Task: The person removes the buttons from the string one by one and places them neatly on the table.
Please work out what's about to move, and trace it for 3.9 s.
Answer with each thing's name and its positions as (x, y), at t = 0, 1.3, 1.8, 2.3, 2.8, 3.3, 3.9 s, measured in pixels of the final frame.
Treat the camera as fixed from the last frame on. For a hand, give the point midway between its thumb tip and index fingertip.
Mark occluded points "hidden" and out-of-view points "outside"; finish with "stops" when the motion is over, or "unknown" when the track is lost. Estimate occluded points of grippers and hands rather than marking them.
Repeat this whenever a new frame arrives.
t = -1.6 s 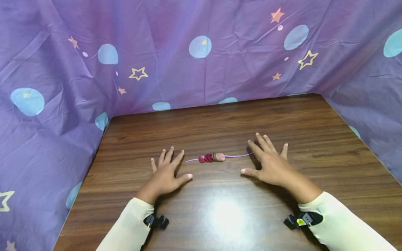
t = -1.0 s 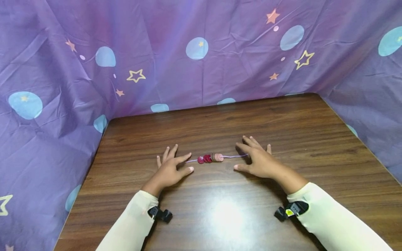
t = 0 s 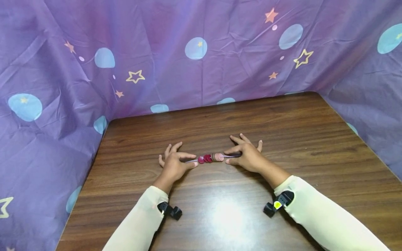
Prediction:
magenta button: (201, 160) (202, 160) (204, 160) (207, 156) (209, 156) stops
magenta button: (207, 158) (207, 158) (209, 159) (214, 155) stops
left hand: (202, 160) (202, 161) (203, 158) (205, 157) (207, 157) (208, 152) (210, 154)
right hand: (231, 156) (233, 156) (233, 153) (237, 148) stops

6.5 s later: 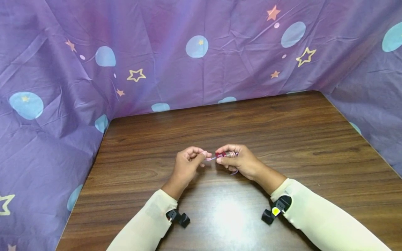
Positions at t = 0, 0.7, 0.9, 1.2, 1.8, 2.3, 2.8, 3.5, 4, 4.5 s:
left hand: (212, 153) (210, 152) (210, 152) (210, 152) (213, 153) (216, 153) (218, 155) (220, 157) stops

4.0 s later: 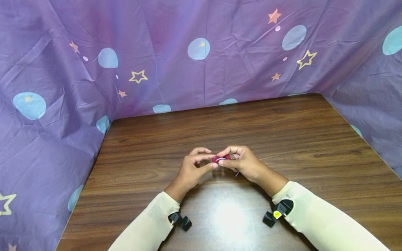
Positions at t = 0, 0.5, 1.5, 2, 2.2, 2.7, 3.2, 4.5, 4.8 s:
purple string threaded with buttons: (230, 157) (230, 156) (232, 155) (233, 154) (233, 154) (235, 153) (236, 151) (234, 149) (234, 148)
magenta button: (215, 160) (214, 159) (212, 158) (212, 157) (211, 157) (210, 157) (206, 155) (199, 150) (199, 150)
left hand: (221, 160) (220, 160) (218, 159) (218, 158) (217, 158) (214, 158) (212, 155) (206, 150) (205, 150)
right hand: (224, 159) (224, 159) (226, 157) (226, 157) (226, 156) (228, 155) (230, 153) (234, 149) (233, 147)

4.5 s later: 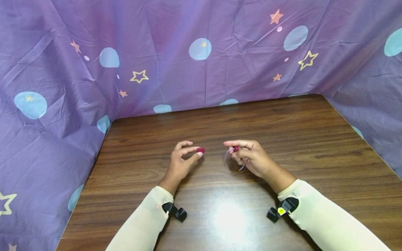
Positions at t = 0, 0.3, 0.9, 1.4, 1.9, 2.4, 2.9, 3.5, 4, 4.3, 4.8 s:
magenta button: (235, 149) (234, 147) (232, 149) (229, 151) (228, 151) (227, 151) stops

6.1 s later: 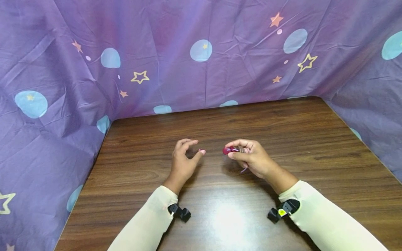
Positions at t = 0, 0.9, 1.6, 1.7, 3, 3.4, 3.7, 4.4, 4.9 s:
magenta button: (226, 151) (225, 152) (224, 155) (223, 156) (222, 158) stops
left hand: (207, 146) (219, 151) (224, 156) stops
right hand: (232, 151) (232, 152) (230, 156) (230, 156) (228, 158) (228, 158) (231, 157) (233, 153) (230, 155)

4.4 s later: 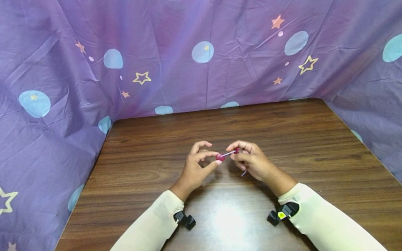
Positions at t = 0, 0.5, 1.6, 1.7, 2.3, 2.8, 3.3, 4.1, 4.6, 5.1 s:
magenta button: (220, 158) (220, 157) (216, 154) (215, 154) (213, 154) (212, 153) (212, 152) (214, 149) stops
left hand: (225, 158) (225, 158) (220, 154) (220, 154) (217, 153) (217, 153) (216, 152) (219, 149) stops
right hand: (234, 153) (231, 155) (235, 153) (235, 152) (237, 150) (237, 149) (240, 149) (243, 146) (241, 147) (239, 148)

